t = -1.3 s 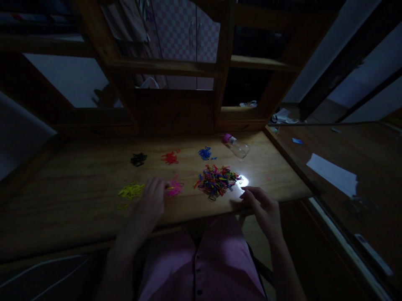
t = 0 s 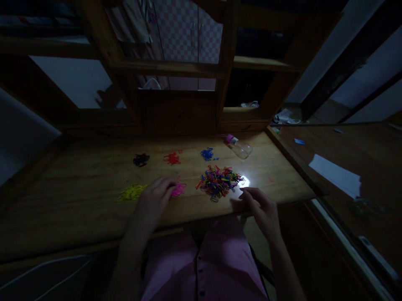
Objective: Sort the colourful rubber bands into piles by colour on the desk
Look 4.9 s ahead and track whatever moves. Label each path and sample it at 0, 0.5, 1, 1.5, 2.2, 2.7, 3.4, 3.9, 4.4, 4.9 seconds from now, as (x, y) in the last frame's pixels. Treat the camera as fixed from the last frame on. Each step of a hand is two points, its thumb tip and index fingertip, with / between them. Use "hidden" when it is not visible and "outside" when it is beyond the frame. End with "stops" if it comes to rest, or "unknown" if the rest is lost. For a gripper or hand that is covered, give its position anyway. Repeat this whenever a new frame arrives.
pink rubber band: hidden hidden hidden hidden (209, 173) (209, 172) (205, 174) (133, 185) (172, 182) hidden
left hand: (175, 187)/(177, 188) (203, 177)/(213, 173) (208, 176)/(216, 175) (207, 177)/(213, 171) (212, 177)/(213, 175) (209, 173)/(207, 173) (206, 174)/(206, 173) (135, 186)/(134, 184) (169, 184)/(178, 180) (198, 188)/(200, 182)
right hand: (247, 193)/(241, 191) (240, 197)/(235, 194) stops

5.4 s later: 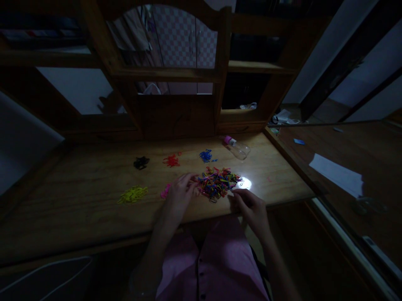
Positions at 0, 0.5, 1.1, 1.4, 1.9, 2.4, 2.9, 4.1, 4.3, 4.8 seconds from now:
red rubber band: (195, 181) (173, 159) hidden hidden hidden hidden hidden hidden hidden hidden
black rubber band: hidden hidden hidden hidden (211, 198) (217, 199) (215, 199) (155, 160) stops
left hand: (194, 182)/(198, 176) (173, 163)/(176, 160) (205, 192)/(209, 182) (207, 195)/(205, 190) (209, 203)/(210, 202) (215, 202)/(216, 202) (215, 198)/(216, 200) (158, 163)/(159, 159) (198, 189)/(201, 187) (205, 197)/(207, 197)
right hand: (237, 196)/(233, 193) (237, 196)/(233, 194) (230, 195)/(228, 194) (233, 194)/(231, 193) (216, 199)/(215, 198) (229, 198)/(228, 196) (238, 197)/(236, 198) (241, 194)/(238, 194) (241, 186)/(239, 179) (240, 180)/(238, 177)

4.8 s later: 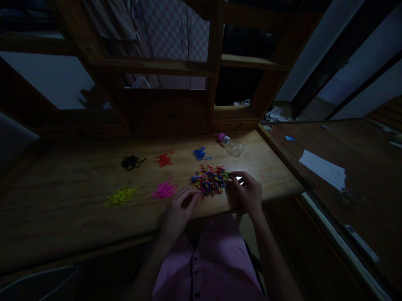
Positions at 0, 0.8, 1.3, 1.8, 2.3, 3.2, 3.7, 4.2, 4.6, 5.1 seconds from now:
black rubber band: hidden (207, 192) (125, 179) hidden hidden hidden hidden hidden hidden hidden
left hand: (198, 196)/(201, 196) (200, 192)/(201, 191) (124, 177)/(122, 175) (177, 184)/(178, 182) (211, 195)/(213, 192) (208, 194)/(212, 191) (210, 195)/(210, 189) (203, 190)/(204, 189) stops
right hand: (234, 177)/(232, 175) (219, 195)/(215, 194) (239, 183)/(237, 183) (237, 184)/(236, 185) (223, 186)/(223, 185) (222, 183)/(225, 183) (219, 185)/(222, 186) (224, 189)/(223, 187) (219, 190)/(217, 188) (217, 189)/(215, 186)

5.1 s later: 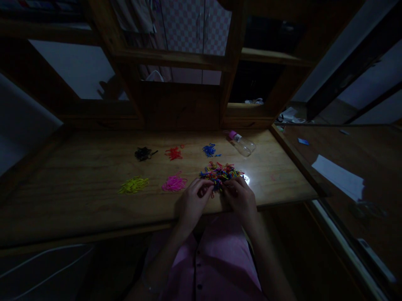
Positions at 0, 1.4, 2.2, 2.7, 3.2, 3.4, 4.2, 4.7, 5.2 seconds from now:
left hand: (212, 187)/(213, 186) (215, 191)/(216, 176) (218, 193)/(220, 184) (219, 193)/(218, 181) (220, 196)/(220, 184) (221, 197)/(222, 185) (221, 199)/(224, 188) (222, 197)/(223, 187) (221, 196)/(221, 183)
right hand: (226, 187)/(224, 184) (218, 192)/(218, 188) (223, 191)/(223, 189) (222, 193)/(222, 191) (221, 195)/(222, 193) (222, 197)/(224, 194) (225, 192)/(226, 190) stops

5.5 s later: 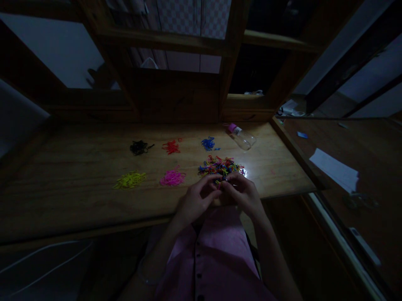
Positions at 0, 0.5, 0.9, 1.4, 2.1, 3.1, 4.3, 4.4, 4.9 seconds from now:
pink rubber band: (219, 186) (219, 186) (219, 185) (218, 183) (216, 183) (177, 176) hidden hidden hidden
black rubber band: hidden hidden hidden hidden hidden hidden (154, 158) (142, 146) hidden
left hand: (221, 192)/(222, 178) (221, 192)/(222, 178) (221, 192)/(220, 182) (218, 186)/(216, 174) (217, 185)/(217, 180) (176, 181)/(179, 178) (151, 164)/(159, 159) (141, 155)/(144, 150) (198, 176)/(203, 173)
right hand: (224, 183)/(225, 183) (223, 185)/(224, 184) (224, 183)/(225, 182) (228, 184)/(229, 184) (235, 175)/(233, 175) (242, 174)/(240, 173) (230, 188)/(231, 183) (237, 183)/(236, 181) (246, 182)/(245, 181)

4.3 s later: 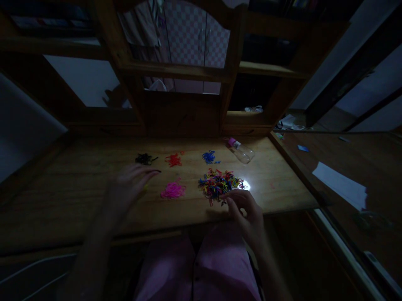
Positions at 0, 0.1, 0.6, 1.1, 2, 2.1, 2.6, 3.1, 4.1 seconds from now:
black rubber band: (158, 171) (147, 160) hidden hidden hidden hidden hidden hidden hidden
pink rubber band: hidden hidden hidden hidden (209, 197) (209, 197) (210, 196) (210, 195) (213, 207)
left hand: (154, 177)/(162, 172) (145, 168)/(148, 164) (197, 190)/(203, 187) (210, 198)/(211, 199) (206, 197)/(207, 197) (207, 197)/(206, 198) (207, 195)/(208, 195) (207, 194)/(208, 193) (213, 211)/(215, 210)
right hand: (229, 202)/(229, 197) (236, 198)/(235, 196) (245, 197)/(244, 195) (240, 197)/(239, 197) (223, 195)/(222, 189) (220, 193)/(219, 188) (223, 192)/(222, 190) (222, 190)/(221, 190) (216, 208)/(216, 209)

